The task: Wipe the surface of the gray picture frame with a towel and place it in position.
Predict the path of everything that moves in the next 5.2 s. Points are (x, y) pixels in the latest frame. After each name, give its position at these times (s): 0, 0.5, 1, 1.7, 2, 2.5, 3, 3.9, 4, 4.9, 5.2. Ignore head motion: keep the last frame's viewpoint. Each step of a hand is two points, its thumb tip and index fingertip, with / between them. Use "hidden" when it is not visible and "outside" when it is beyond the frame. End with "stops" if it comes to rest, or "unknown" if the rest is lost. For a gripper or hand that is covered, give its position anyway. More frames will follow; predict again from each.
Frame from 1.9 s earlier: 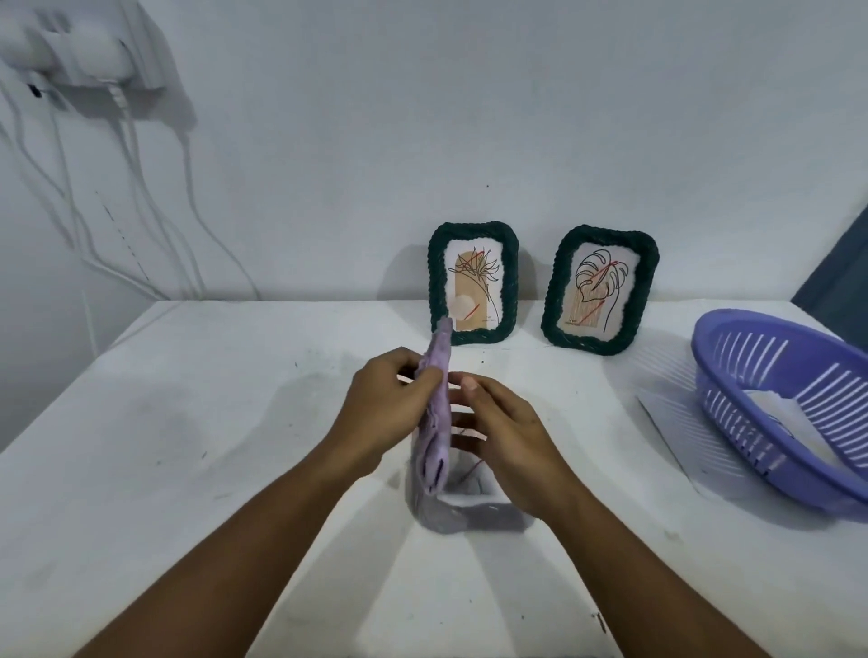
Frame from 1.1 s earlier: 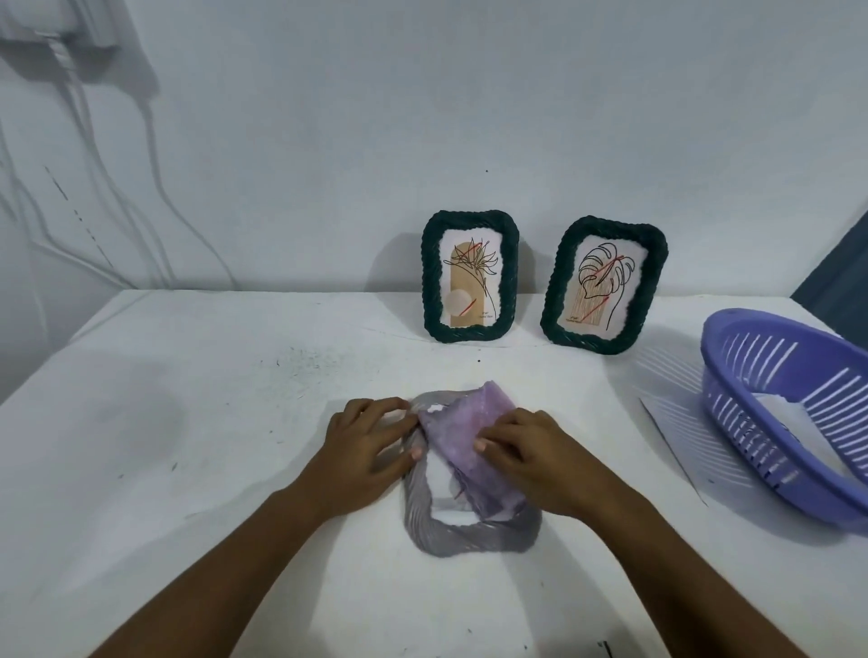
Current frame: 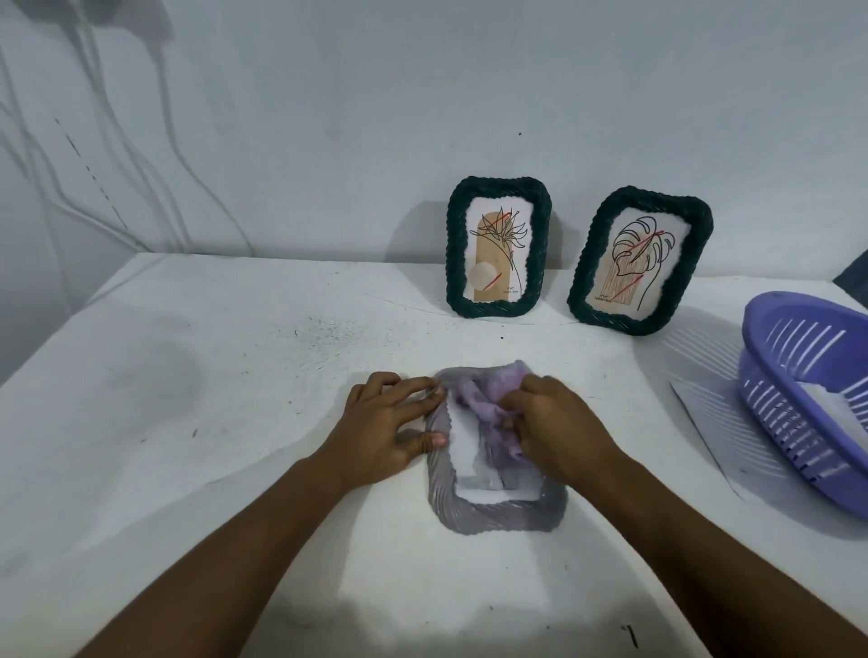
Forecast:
purple towel: (494, 407) (487, 444) (479, 416) (483, 367) (456, 374) (293, 434) (294, 440) (292, 433) stops
gray picture frame with cat photo: (492, 450) (492, 450) (492, 450) (492, 450) (492, 450) (492, 450) (492, 450) (492, 447) (494, 440) (355, 264) (326, 234)
left hand: (446, 433)/(442, 390) (446, 433)/(444, 391) (449, 436)/(445, 390) (452, 347)/(462, 330) (433, 383)/(435, 329) (255, 446)/(269, 395) (254, 449)/(265, 413) (438, 434)/(453, 384) (435, 436)/(447, 378) (303, 289)/(294, 212) (277, 260)/(272, 186)
right hand: (495, 428)/(491, 406) (490, 492)/(486, 474) (487, 401)/(471, 401) (510, 370)/(520, 307) (477, 389)/(469, 339) (305, 447)/(310, 394) (307, 450)/(308, 405) (537, 431)/(524, 391) (538, 426)/(536, 380) (403, 262)/(406, 201) (368, 228)/(375, 182)

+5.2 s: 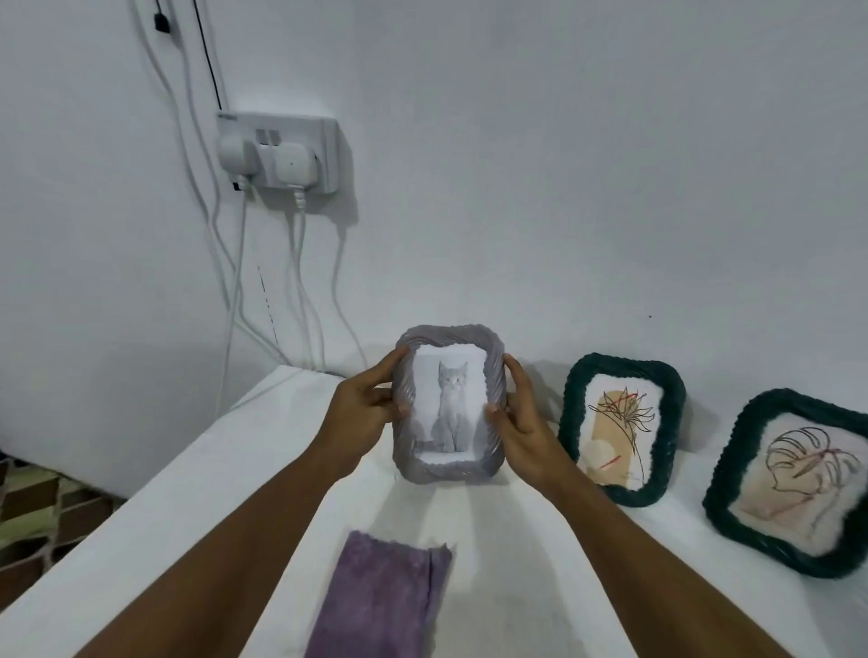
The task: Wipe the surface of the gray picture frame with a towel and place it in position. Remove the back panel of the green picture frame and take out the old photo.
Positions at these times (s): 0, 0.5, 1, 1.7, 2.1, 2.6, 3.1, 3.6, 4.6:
green picture frame: (621, 429) (621, 429) (621, 429) (621, 429) (621, 429) (621, 429) (618, 429) (633, 449) (617, 591)
spiky flower art print: (620, 431) (620, 431) (620, 431) (620, 431) (620, 431) (620, 431) (618, 430) (632, 449) (620, 587)
left hand: (397, 414)/(408, 350) (407, 419)/(416, 359) (406, 425)/(414, 367) (407, 452)/(426, 414) (389, 454)/(405, 414) (519, 556)/(537, 539) (589, 434)/(582, 376) (577, 430)/(577, 371) (611, 531)/(598, 459)
right hand: (488, 399)/(501, 354) (486, 410)/(505, 361) (488, 420)/(508, 371) (569, 556)/(560, 536) (539, 539)/(529, 519) (584, 566)/(575, 547) (667, 451)/(688, 406) (703, 435)/(706, 392) (650, 516)/(629, 495)

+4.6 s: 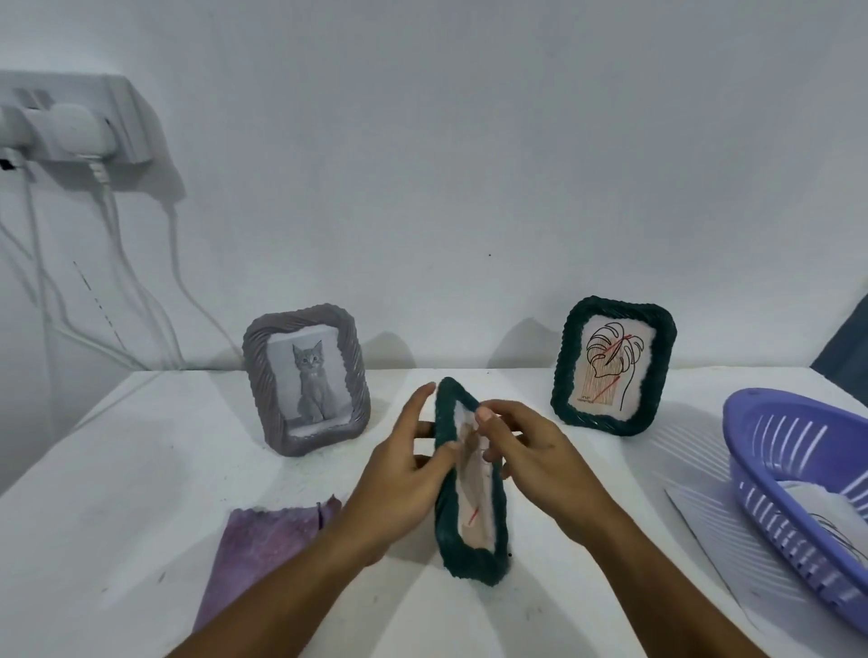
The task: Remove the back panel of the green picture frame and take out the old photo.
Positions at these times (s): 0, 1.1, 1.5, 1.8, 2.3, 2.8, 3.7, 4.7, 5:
green picture frame: (471, 480) (475, 571) (475, 576) (475, 575) (475, 576) (473, 576) (476, 580) (507, 585) (507, 585)
brown cardboard back panel: hidden (472, 569) (471, 574) (471, 574) (471, 574) (471, 573) (474, 577) (481, 575) (508, 579)
left hand: (457, 432)/(441, 375) (445, 555)/(435, 521) (437, 553)/(428, 518) (441, 555)/(426, 504) (445, 552)/(426, 498) (449, 555)/(430, 491) outside/(440, 638) (521, 597)/(452, 530) (559, 598)/(472, 526)
right hand: (480, 409)/(474, 402) (504, 517)/(507, 480) (498, 528)/(496, 495) (499, 527)/(494, 492) (498, 528)/(492, 479) (499, 528)/(491, 477) outside/(533, 636) (535, 554)/(523, 535) (558, 561)/(551, 550)

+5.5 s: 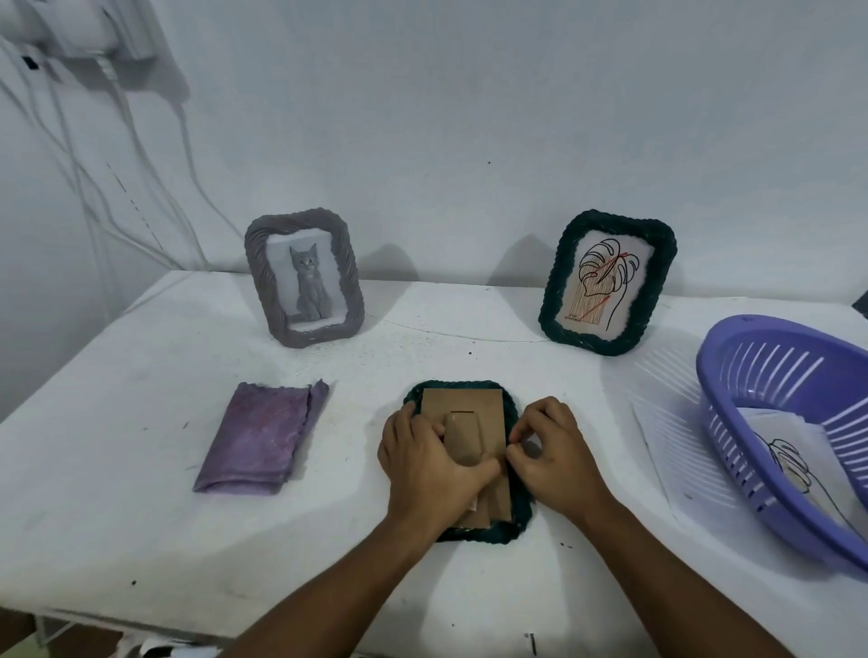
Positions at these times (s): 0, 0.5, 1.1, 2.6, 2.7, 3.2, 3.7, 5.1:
brown cardboard back panel: (464, 456) (422, 409) (330, 437) (325, 459) (325, 458) (312, 450) stops
spiky flower art print: hidden (458, 462) (458, 462) (458, 452) (457, 452) (456, 450) (460, 439) (694, 460)
purple plastic basket: (795, 438) (795, 438) (795, 438) (795, 438) (795, 438) (795, 438) (795, 438) outside
left hand: (499, 462)/(446, 432) (429, 407)/(396, 394) (343, 421)/(326, 437) (337, 435)/(301, 392) (337, 429)/(302, 391) (303, 413)/(271, 394) (448, 415)/(452, 376) (677, 445)/(655, 404)
right hand: (514, 449)/(514, 446) (502, 437)/(505, 434) (500, 424)/(499, 416) (468, 426)/(499, 399) (467, 427)/(497, 397) (467, 426)/(485, 395) (476, 401)/(477, 379) (743, 384)/(739, 348)

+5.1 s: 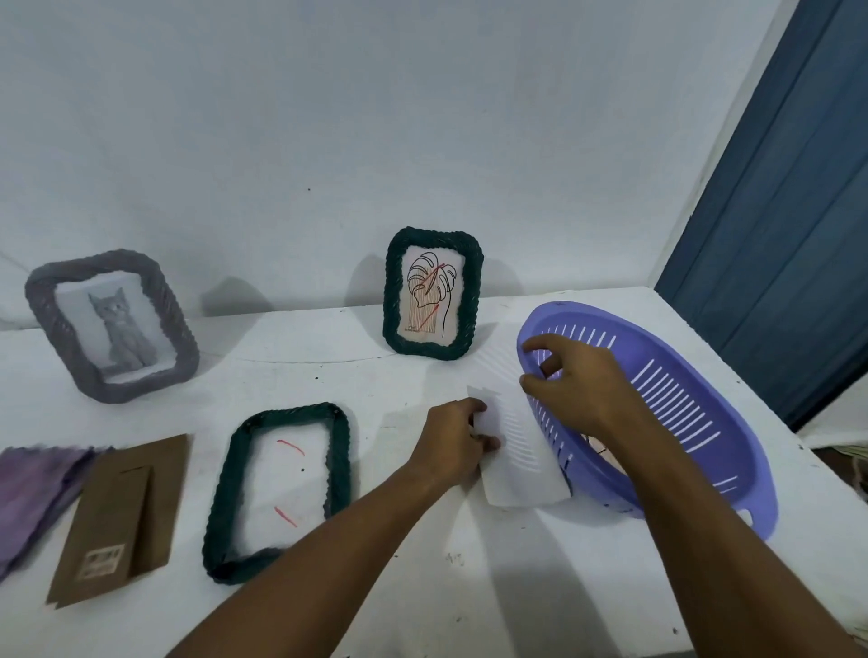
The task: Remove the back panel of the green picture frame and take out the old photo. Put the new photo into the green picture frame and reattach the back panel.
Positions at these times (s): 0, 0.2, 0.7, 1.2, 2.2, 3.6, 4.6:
monstera leaf art print: (604, 452) (604, 452) (604, 452) (585, 443) (576, 384) (187, 507) (181, 504)
purple plastic basket: (648, 418) (656, 412) (638, 420) (629, 425) (601, 409) stops
left hand: (495, 434)/(481, 399) (498, 433)/(482, 395) (495, 435)/(487, 396) (525, 391)/(518, 363) (544, 354)/(549, 342) (238, 478)/(248, 452) (266, 471)/(263, 451)
right hand: (523, 371)/(522, 339) (533, 359)/(533, 328) (511, 381)/(511, 347) (560, 453)/(587, 412) (569, 332)/(580, 344) (300, 468)/(305, 440) (305, 464)/(314, 431)

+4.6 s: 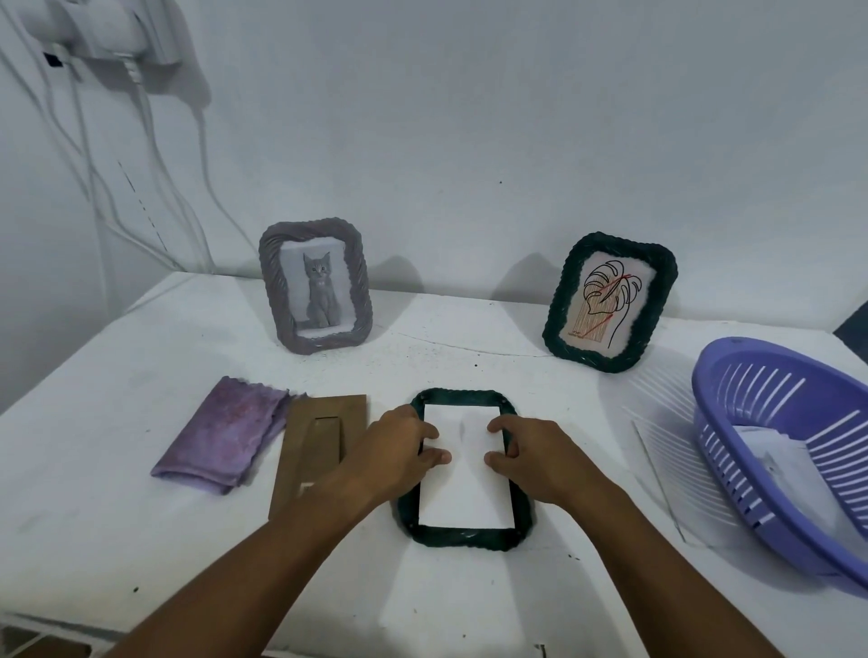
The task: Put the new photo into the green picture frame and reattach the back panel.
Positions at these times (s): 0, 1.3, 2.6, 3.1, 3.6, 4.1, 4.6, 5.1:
brown cardboard back panel: (319, 450) (319, 450) (462, 464) stops
monstera leaf art print: (465, 465) (489, 486) (489, 486) hidden hidden hidden hidden hidden
left hand: (450, 446)/(437, 425) (409, 479)/(399, 448) (486, 480)/(434, 458) (493, 478)/(441, 460) (498, 482)/(440, 459) (496, 464)/(443, 449) (446, 416)/(433, 380) (448, 421)/(435, 388)
right hand: (485, 447)/(487, 417) (521, 483)/(515, 463) (525, 446)/(522, 437) (527, 448)/(522, 438) (526, 446)/(522, 436) (525, 440)/(522, 430) (491, 415)/(498, 391) (493, 415)/(492, 397)

